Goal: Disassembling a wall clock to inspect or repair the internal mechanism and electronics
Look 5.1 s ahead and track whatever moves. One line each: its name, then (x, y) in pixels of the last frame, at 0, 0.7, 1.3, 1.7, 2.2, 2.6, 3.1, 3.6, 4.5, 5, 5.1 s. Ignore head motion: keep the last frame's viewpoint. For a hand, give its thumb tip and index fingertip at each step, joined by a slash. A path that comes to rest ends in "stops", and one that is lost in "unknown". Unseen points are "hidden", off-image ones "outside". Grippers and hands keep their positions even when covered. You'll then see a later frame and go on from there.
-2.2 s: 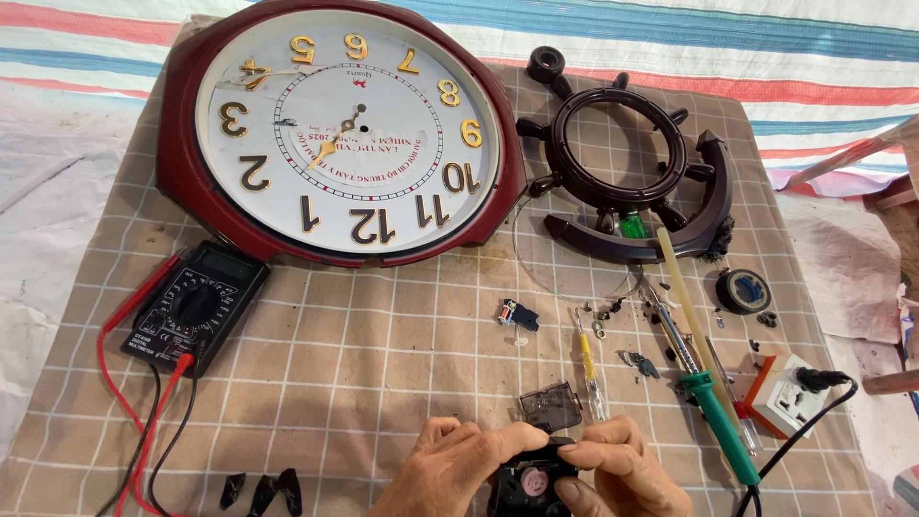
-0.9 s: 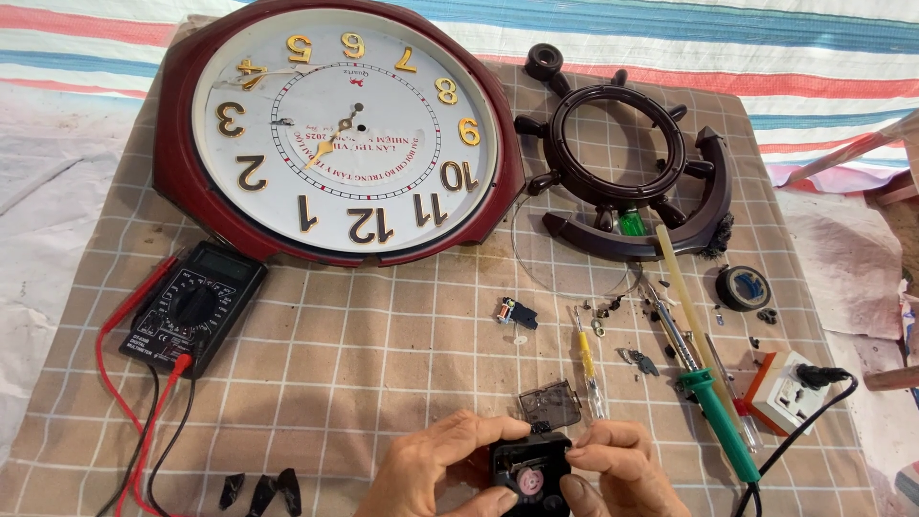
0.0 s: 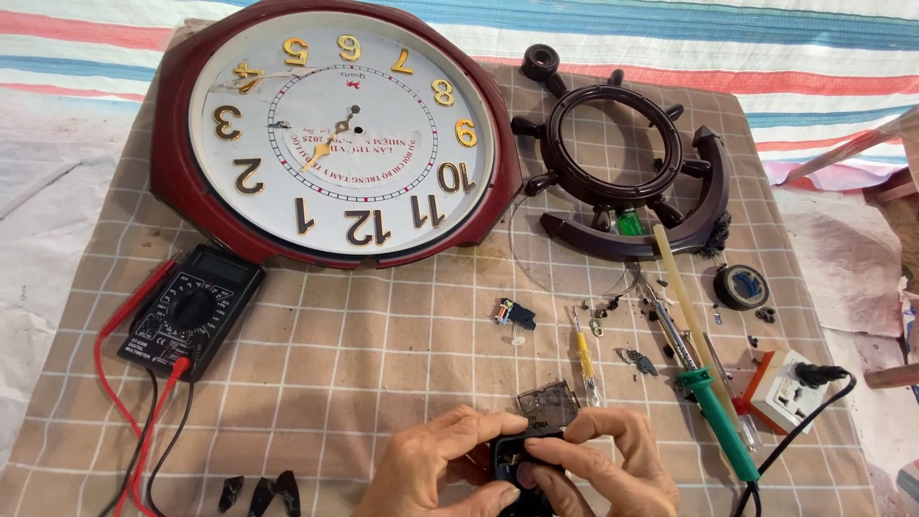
black clock movement housing: (520, 468) (518, 466) (515, 467) (524, 472) (528, 480) (523, 480) (524, 473) (531, 464) (503, 443) (488, 442) (486, 443)
small pink gear with shaft: (526, 474) hidden hidden (522, 472) (525, 480) (519, 483) (518, 467) (521, 460) (497, 444) (484, 444) (485, 447)
left hand: (517, 486)/(524, 419) (506, 492)/(526, 426) (509, 492)/(524, 428) (508, 485)/(519, 418) (505, 493)/(526, 432) (500, 466)/(523, 440) (505, 444)/(523, 444) (508, 440)/(519, 448) (486, 432)/(501, 428) (475, 429)/(490, 428) (478, 430)/(489, 427)
right hand: (536, 463)/(533, 438) (517, 486)/(516, 458) (529, 488)/(530, 449) (586, 486)/(594, 459) (555, 468)/(553, 432) (549, 472)/(553, 442) (546, 451)/(545, 429) (549, 449)/(553, 427) (514, 427)/(511, 428) (495, 425)/(495, 427) (498, 426)/(494, 428)

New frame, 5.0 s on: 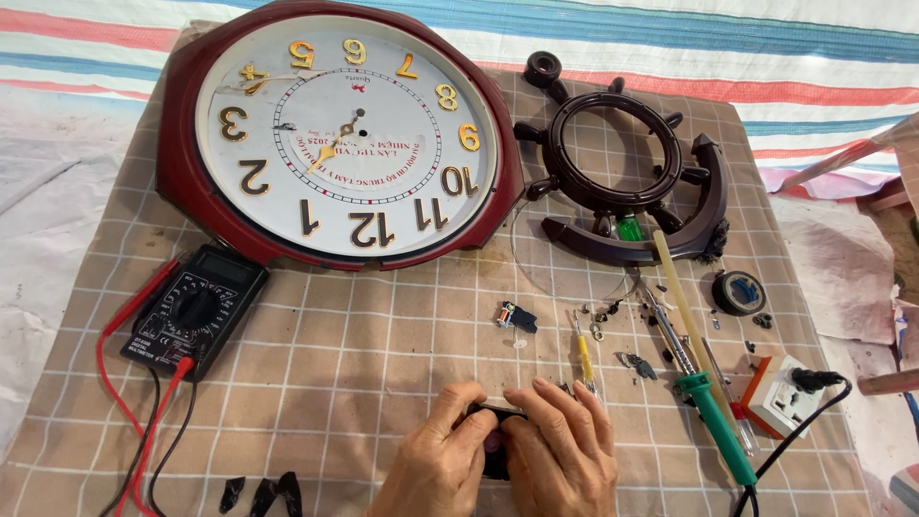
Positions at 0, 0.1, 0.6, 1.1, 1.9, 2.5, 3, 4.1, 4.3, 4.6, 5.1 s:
black clock movement housing: (495, 441) (494, 441) (497, 414) (502, 422) (509, 438) (518, 449) (521, 449) (509, 437) (510, 438) (506, 443) (438, 409)
small pink gear with shaft: (491, 442) (492, 445) (493, 415) (501, 423) (506, 445) (514, 446) (521, 447) (509, 434) (509, 436) (506, 442) (438, 409)
left hand: (482, 428)/(497, 427) (485, 429)/(496, 425) (484, 408)/(492, 405) (494, 422)/(491, 381) (502, 442)/(509, 409) (508, 449)/(518, 426) (483, 422)/(505, 393) (488, 426)/(497, 399) (480, 423)/(497, 402) (478, 429)/(507, 400) (401, 392)/(459, 374)
right hand: (502, 424)/(503, 426) (505, 425)/(502, 427) (518, 432)/(520, 378) (519, 435)/(515, 405) (524, 452)/(523, 419) (540, 443)/(525, 447) (543, 424)/(538, 440) (546, 433)/(533, 465) (544, 430)/(525, 465) (537, 441)/(530, 476) (530, 476)/(521, 500)

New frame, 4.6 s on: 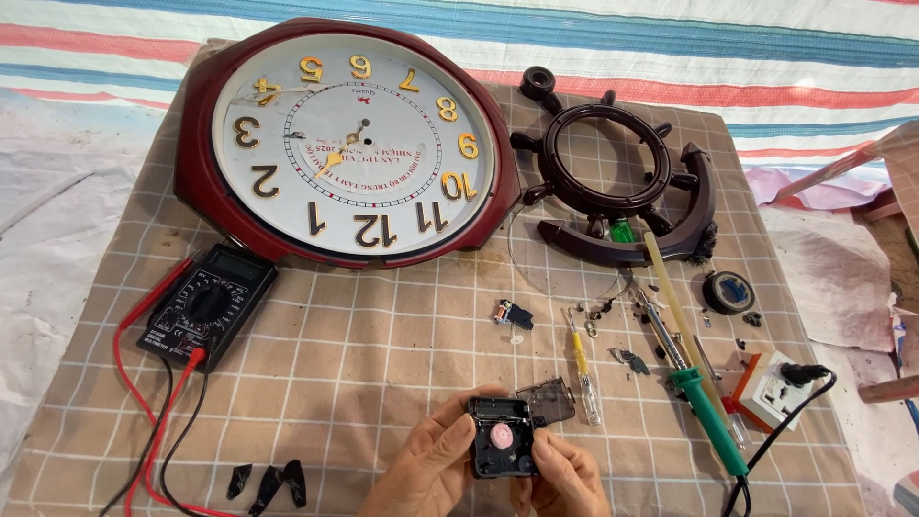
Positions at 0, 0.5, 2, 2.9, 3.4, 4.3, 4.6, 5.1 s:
black clock movement housing: (501, 437) (436, 402) (471, 394) (483, 400) (477, 401) (467, 411) (469, 409) (432, 384)
small pink gear with shaft: (501, 435) (436, 402) (481, 398) (504, 404) (510, 409) (537, 438) (535, 437) (514, 403)
left hand: (474, 420)/(501, 394) (400, 384)/(456, 370) (454, 397)/(483, 355) (465, 399)/(495, 358) (454, 394)/(474, 366) (431, 391)/(471, 383) (432, 389)/(469, 384) (393, 374)/(431, 358)
right hand: (532, 437)/(525, 471) (525, 469)/(516, 492) (474, 406)/(486, 387) (499, 415)/(509, 395) (509, 415)/(515, 396) (536, 452)/(547, 416) (532, 451)/(544, 413) (510, 411)/(523, 386)

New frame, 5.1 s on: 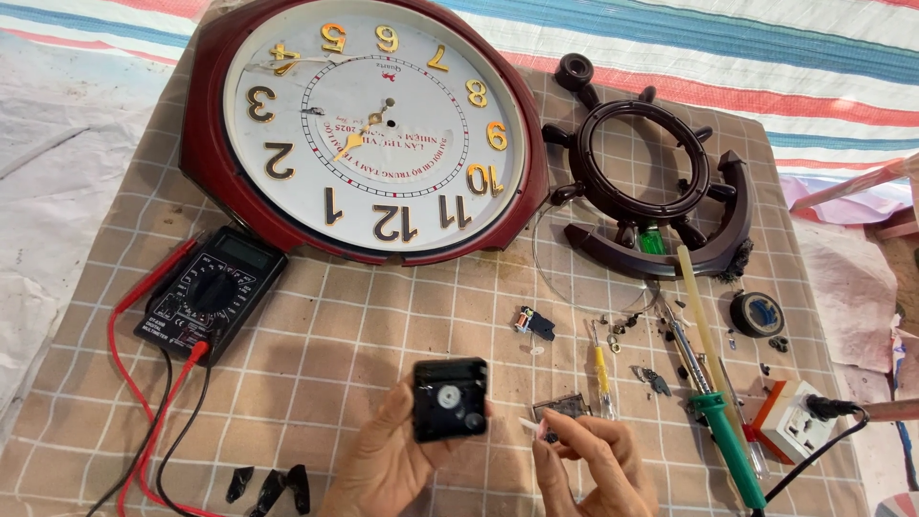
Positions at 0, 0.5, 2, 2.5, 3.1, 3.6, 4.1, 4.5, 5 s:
black clock movement housing: (449, 399) (392, 386) (445, 414) (450, 423) (454, 425) (467, 425) (469, 426) (472, 427) (493, 422)
small pink gear with shaft: (540, 429) (475, 375) (431, 345) stops
left hand: (410, 387)/(448, 368) (345, 377)/(398, 357) (410, 418)/(422, 389) (423, 431)/(432, 400) (423, 433)/(436, 398) (439, 436)/(448, 410) (443, 439)/(451, 407) (447, 438)/(459, 409) (486, 472)/(456, 396)
right hand: (533, 437)/(549, 410) (466, 379)/(476, 362) (443, 425)/(452, 410) (445, 433)/(460, 419) (459, 434)/(462, 429) (464, 435)/(475, 424) (468, 436)/(478, 426) (469, 437)/(480, 426) (518, 431)/(513, 404)

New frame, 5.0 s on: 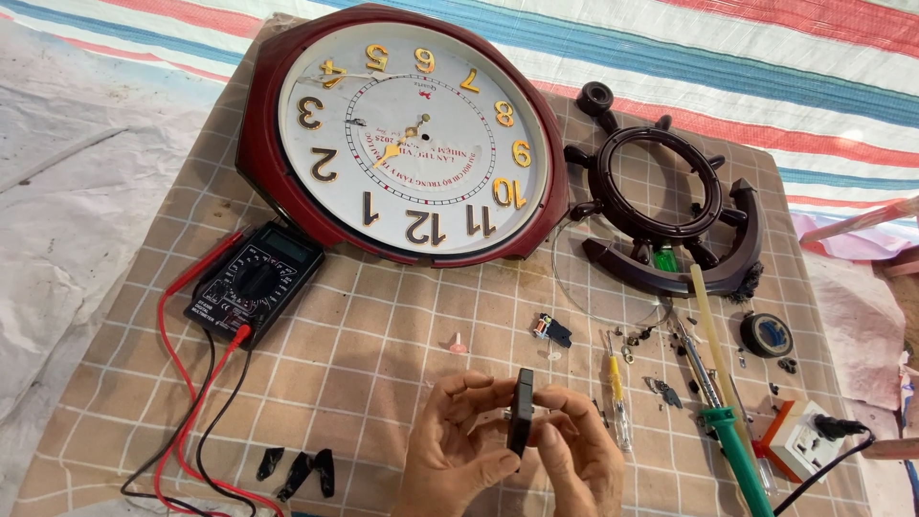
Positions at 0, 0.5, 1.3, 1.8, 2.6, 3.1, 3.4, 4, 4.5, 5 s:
black clock movement housing: (521, 412) (525, 411) (486, 392) (399, 365) (400, 371) (412, 371) (477, 391) (545, 400) stops
smoky translucent plastic cover plate: (599, 412) (599, 412) (599, 412) (599, 412) (599, 412) (599, 412) (599, 412) (651, 431) (627, 449) (529, 406)
left hand: (517, 454)/(490, 384) (532, 452)/(501, 396) (463, 413)/(471, 379) (359, 396)/(365, 367) (368, 395)/(380, 366) (370, 395)/(377, 368) (428, 413)/(431, 379) (477, 409)/(469, 372) (566, 474)/(571, 418) (521, 436)/(497, 376)
right hand: (543, 423)/(537, 400) (547, 429)/(537, 415) (581, 431)/(574, 414) (634, 441)/(630, 423) (524, 369)/(523, 354) (661, 419)/(662, 410) (622, 441)/(631, 417) (638, 429)/(644, 445) (598, 457)/(605, 455) (761, 280)/(762, 255)

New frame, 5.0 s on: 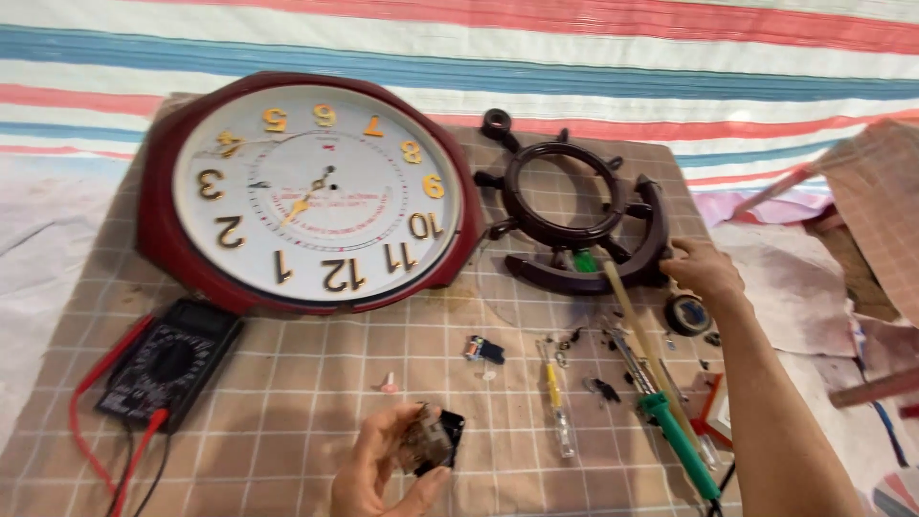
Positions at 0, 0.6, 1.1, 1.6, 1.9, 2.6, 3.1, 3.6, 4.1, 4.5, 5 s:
smoky translucent plastic cover plate: (425, 438) (432, 442) (452, 454) (473, 428) (476, 434) (492, 434) (481, 401) (477, 435) (469, 415) (431, 392) (456, 395)
dark cleaning rag: (668, 263) (691, 268) (577, 432) (501, 474) (510, 444) (536, 444) (503, 480) (518, 400) (528, 371) (575, 404) (553, 406)
left hand: (448, 467)/(420, 410) (448, 485)/(432, 420) (427, 458)/(468, 403) (456, 458)/(475, 398) (459, 460)/(489, 397) (470, 440)/(508, 375) (446, 423)/(486, 365) (461, 438)/(509, 373) (444, 425)/(487, 361) (403, 405)/(451, 335) (438, 412)/(465, 343)
right hand: (666, 266)/(665, 242) (702, 257)/(720, 255) (608, 424)/(597, 401) (470, 488)/(483, 442) (513, 461)/(503, 407) (513, 442)/(521, 398) (482, 484)/(484, 429) (481, 385)/(499, 351) (500, 364)/(521, 327) (560, 409)/(581, 384) (518, 408)/(546, 385)

